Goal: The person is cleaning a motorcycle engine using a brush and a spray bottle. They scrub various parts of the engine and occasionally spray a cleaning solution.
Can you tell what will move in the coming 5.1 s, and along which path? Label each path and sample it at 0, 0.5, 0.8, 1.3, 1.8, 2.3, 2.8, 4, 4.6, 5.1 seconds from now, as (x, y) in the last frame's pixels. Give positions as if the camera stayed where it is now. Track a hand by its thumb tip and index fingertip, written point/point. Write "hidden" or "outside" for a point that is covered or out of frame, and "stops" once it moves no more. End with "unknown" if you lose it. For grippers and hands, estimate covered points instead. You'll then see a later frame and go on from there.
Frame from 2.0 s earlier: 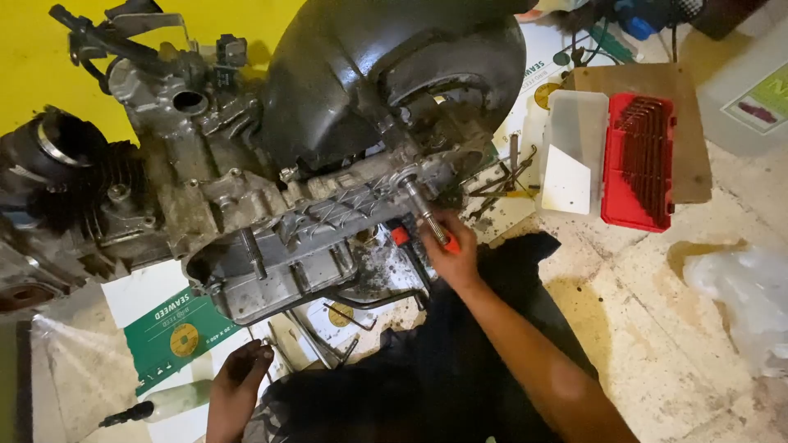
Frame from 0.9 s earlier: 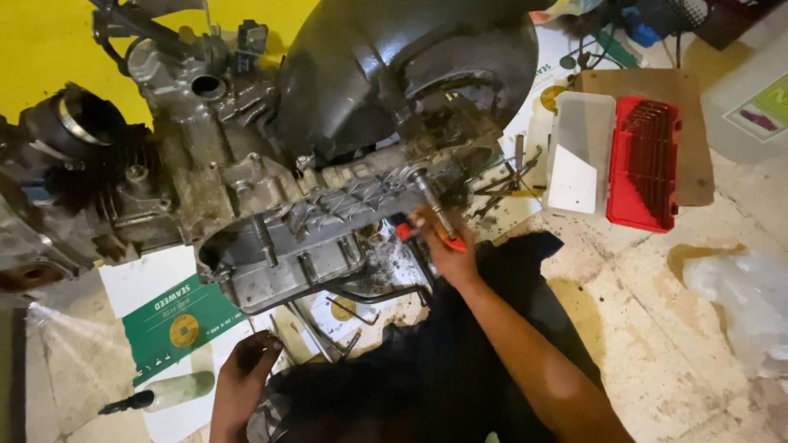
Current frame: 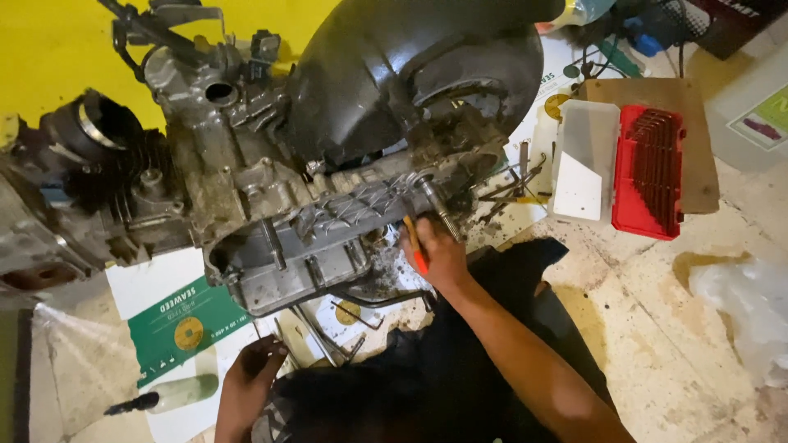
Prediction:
paintbrush with yellow and orange handle: (414, 241) (404, 247) (406, 233) (394, 202) (397, 227) (419, 246) (445, 235) (455, 240) (470, 214) (468, 216)
black mesh cloth: (447, 368) (447, 368) (447, 368) (447, 368) (447, 368) (447, 368) (447, 368) (447, 368) (444, 388) (458, 393)
left hand: (281, 349)/(276, 339) (283, 351)/(280, 343) (286, 350)/(282, 343) (287, 352)/(285, 346) (289, 352)/(286, 346) (288, 352)/(285, 345) (291, 354)/(287, 350) (329, 363)/(314, 344) (566, 320)/(548, 302) outside/(662, 421)
right hand: (405, 235)/(413, 234) (396, 239)/(403, 234) (387, 225)/(393, 224) (377, 219)/(395, 224) (399, 244)/(394, 232) (405, 252)/(407, 229) (429, 231)/(421, 215) (437, 243)/(431, 222) (463, 222)/(454, 199) (456, 229)/(447, 203)

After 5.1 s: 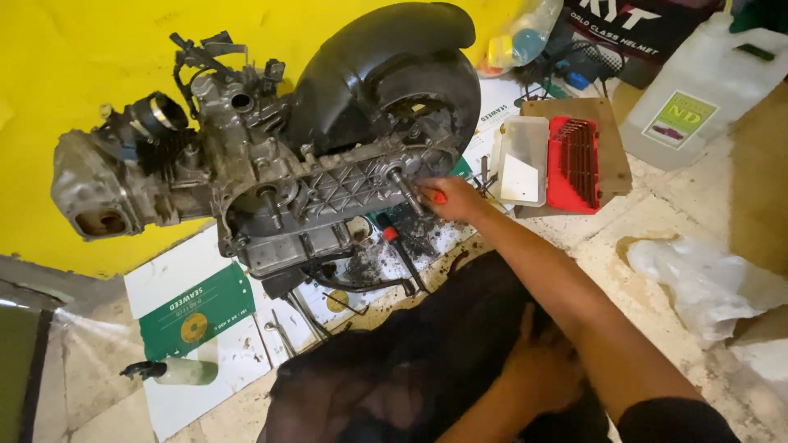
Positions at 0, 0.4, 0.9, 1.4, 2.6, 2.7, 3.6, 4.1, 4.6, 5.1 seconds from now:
paintbrush with yellow and orange handle: (431, 193) (439, 190) (421, 212) (426, 210) (428, 218) (430, 210) (434, 200) (433, 205) (429, 213) (434, 200)
black mesh cloth: (437, 359) (451, 334) (457, 323) stops
left hand: (582, 380)/(594, 339) (407, 317)/(406, 293) (377, 291)/(372, 277) (375, 291)/(368, 275) (381, 295)/(376, 283) stops
right hand: (422, 203)/(414, 185) (429, 187)/(432, 170) (399, 208)/(403, 203) (411, 208)/(412, 195) (412, 213)/(413, 199) (415, 219)/(414, 198) (425, 197)/(425, 186) (419, 206)/(416, 194) (431, 197)/(428, 203) (427, 195)/(430, 190)

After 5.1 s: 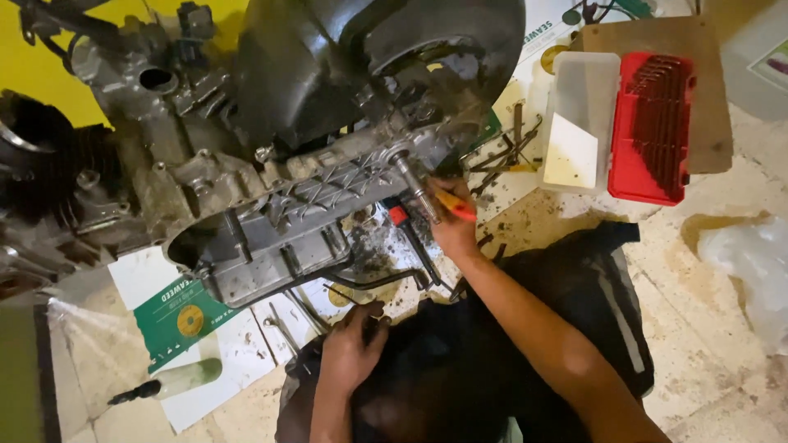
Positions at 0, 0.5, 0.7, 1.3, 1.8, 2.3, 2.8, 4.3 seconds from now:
paintbrush with yellow and orange handle: (447, 199) (440, 219) (440, 218) (449, 212) (447, 206) (445, 206) (448, 203) (503, 144)
right hand: (438, 191)/(442, 185) (415, 209)/(422, 201) (408, 210)/(419, 207) (421, 214)/(428, 200) (428, 215)/(429, 196) (432, 213)/(430, 191) (431, 201)/(435, 183) (489, 134)/(481, 141)

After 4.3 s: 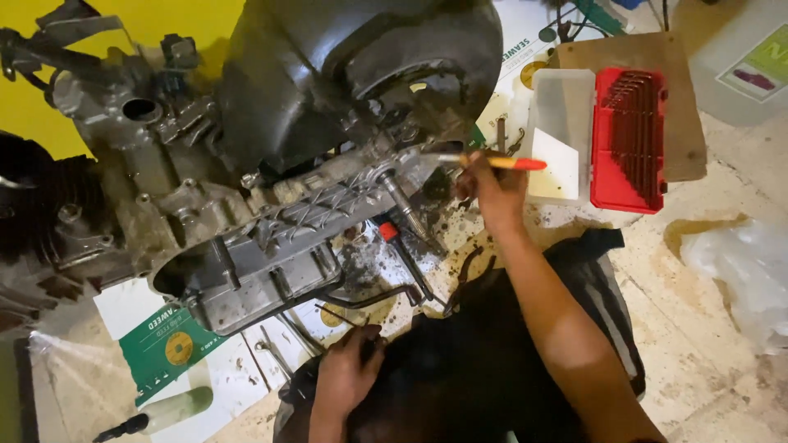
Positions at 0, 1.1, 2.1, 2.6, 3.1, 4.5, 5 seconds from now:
paintbrush with yellow and orange handle: (488, 161) (473, 195) (408, 203) (440, 198) (433, 209) (372, 237) (370, 232)
right hand: (474, 151)/(466, 159) (456, 182)/(454, 168) (407, 214)/(409, 199) (429, 208)/(438, 188) (420, 197)/(415, 201) (356, 232)/(357, 223) (355, 236)/(353, 221)

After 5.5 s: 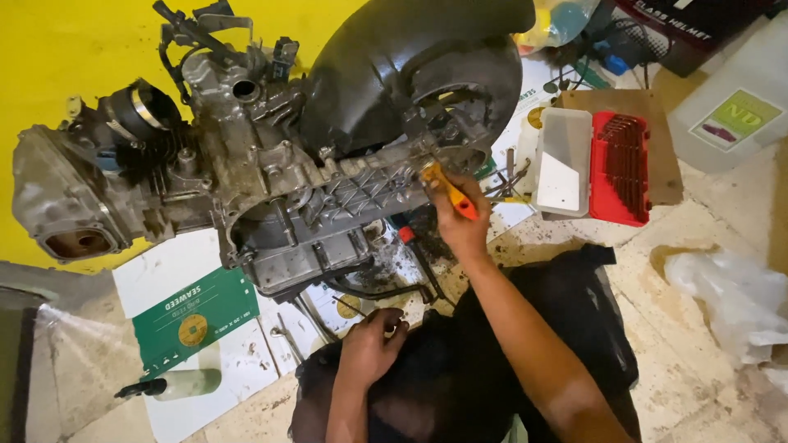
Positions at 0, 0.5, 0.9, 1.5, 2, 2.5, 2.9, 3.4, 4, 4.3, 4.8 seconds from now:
paintbrush with yellow and orange handle: (447, 187) (435, 192) (455, 183) (398, 213) (355, 222) (383, 219) (375, 237) (364, 239) (441, 228) (434, 230) (432, 228)
right hand: (436, 190)/(441, 184) (422, 192)/(426, 180) (440, 180)/(443, 167) (387, 205)/(383, 198) (342, 224)/(347, 210) (376, 226)/(377, 219) (363, 242)/(360, 229) (352, 242)/(352, 235) (430, 217)/(424, 216) (420, 220)/(412, 216) (422, 216)/(414, 217)

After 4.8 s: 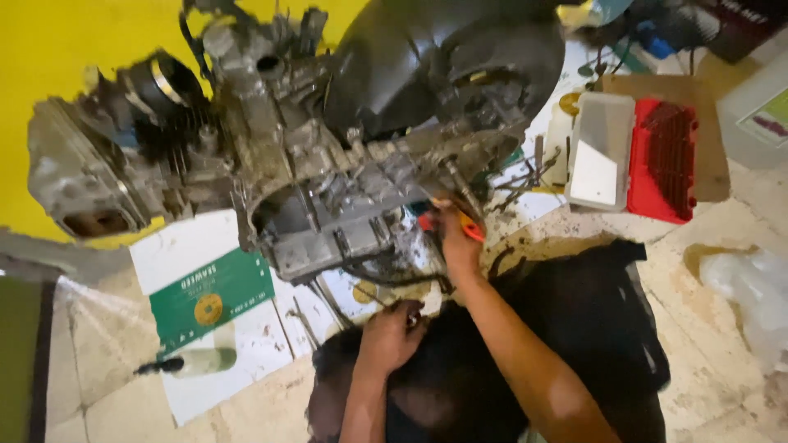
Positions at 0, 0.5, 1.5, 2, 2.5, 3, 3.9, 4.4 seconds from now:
paintbrush with yellow and orange handle: (457, 218) (412, 229) (412, 207) (367, 242) (356, 242) (345, 234) (417, 224) (374, 238)
right hand: (447, 205)/(438, 206) (404, 238)/(404, 233) (409, 238)/(419, 222) (362, 277)/(358, 266) (353, 272)/(353, 264) (327, 248)/(326, 241) (397, 235)/(406, 224) (375, 245)/(373, 239)

